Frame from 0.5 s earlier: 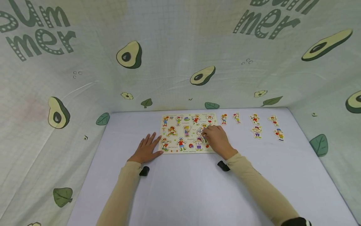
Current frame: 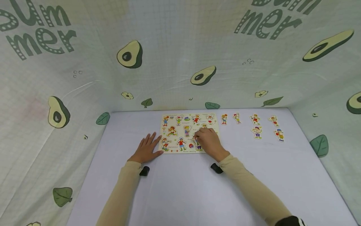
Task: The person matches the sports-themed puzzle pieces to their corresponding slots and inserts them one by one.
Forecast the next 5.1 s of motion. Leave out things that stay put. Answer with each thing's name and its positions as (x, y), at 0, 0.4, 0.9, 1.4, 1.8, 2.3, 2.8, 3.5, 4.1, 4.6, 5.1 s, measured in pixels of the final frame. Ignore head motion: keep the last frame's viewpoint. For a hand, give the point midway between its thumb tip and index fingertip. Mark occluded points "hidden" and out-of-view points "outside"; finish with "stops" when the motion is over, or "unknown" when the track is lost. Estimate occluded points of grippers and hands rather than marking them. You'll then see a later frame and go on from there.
puzzle piece of child in blue trousers: (197, 140) (190, 142) (182, 144) stops
right hand: (197, 140) (189, 143) (182, 144) (180, 144) (185, 143) (215, 136) (241, 134) (259, 131) (262, 133) (261, 133) (256, 134)

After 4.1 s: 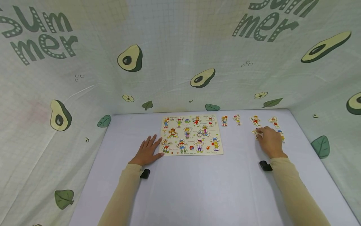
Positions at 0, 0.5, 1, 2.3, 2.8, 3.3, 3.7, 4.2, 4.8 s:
puzzle piece of child in purple shorts: (258, 134) (258, 134) (251, 135) (207, 142) (200, 145) stops
right hand: (262, 135) (261, 135) (256, 135) (207, 142) (200, 144) (199, 146) (200, 146) (216, 141) (252, 136)

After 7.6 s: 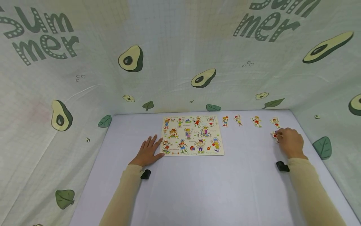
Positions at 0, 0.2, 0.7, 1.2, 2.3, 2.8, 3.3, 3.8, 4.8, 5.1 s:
puzzle piece of blue-capped child with red ball: (276, 136) (270, 135) (252, 136) (238, 138) (218, 145) stops
right hand: (282, 137) (274, 136) (256, 136) (241, 139) (223, 146) (219, 145) (217, 145) (216, 145) (217, 146) (222, 137)

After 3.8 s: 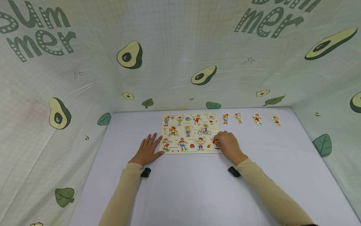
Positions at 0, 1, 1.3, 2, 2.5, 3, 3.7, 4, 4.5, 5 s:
puzzle piece of orange-haired child in blue top: (226, 119) (226, 119) (226, 119) (226, 119) (226, 119) (225, 119) (217, 120) (206, 121) (190, 122) (177, 122)
right hand: (217, 143) (217, 144) (222, 135) (230, 121) (229, 121) (228, 120) (218, 120) (207, 121) (190, 122) (175, 122)

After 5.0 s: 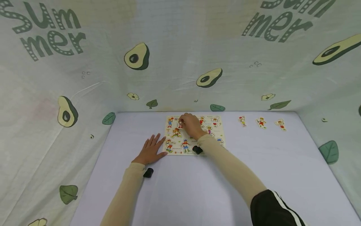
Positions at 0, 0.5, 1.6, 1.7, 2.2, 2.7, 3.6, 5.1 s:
puzzle piece of orange-haired child in blue top: (181, 123) (174, 122) (169, 122) stops
right hand: (180, 123) (173, 123) (169, 122) (169, 122) (170, 123) (170, 124) (180, 126) (247, 123)

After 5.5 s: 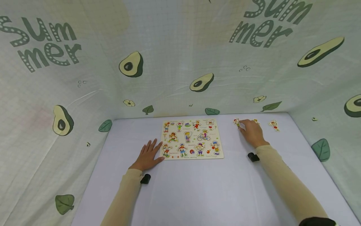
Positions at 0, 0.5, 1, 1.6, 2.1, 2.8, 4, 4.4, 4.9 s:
puzzle piece of child in green with racket: (237, 124) (237, 124) (237, 123) (237, 124) (237, 124) (226, 124) (196, 127) (188, 127) (182, 127)
right hand: (243, 126) (241, 126) (240, 125) (240, 126) (240, 125) (228, 123) (195, 127) (187, 128) (180, 127)

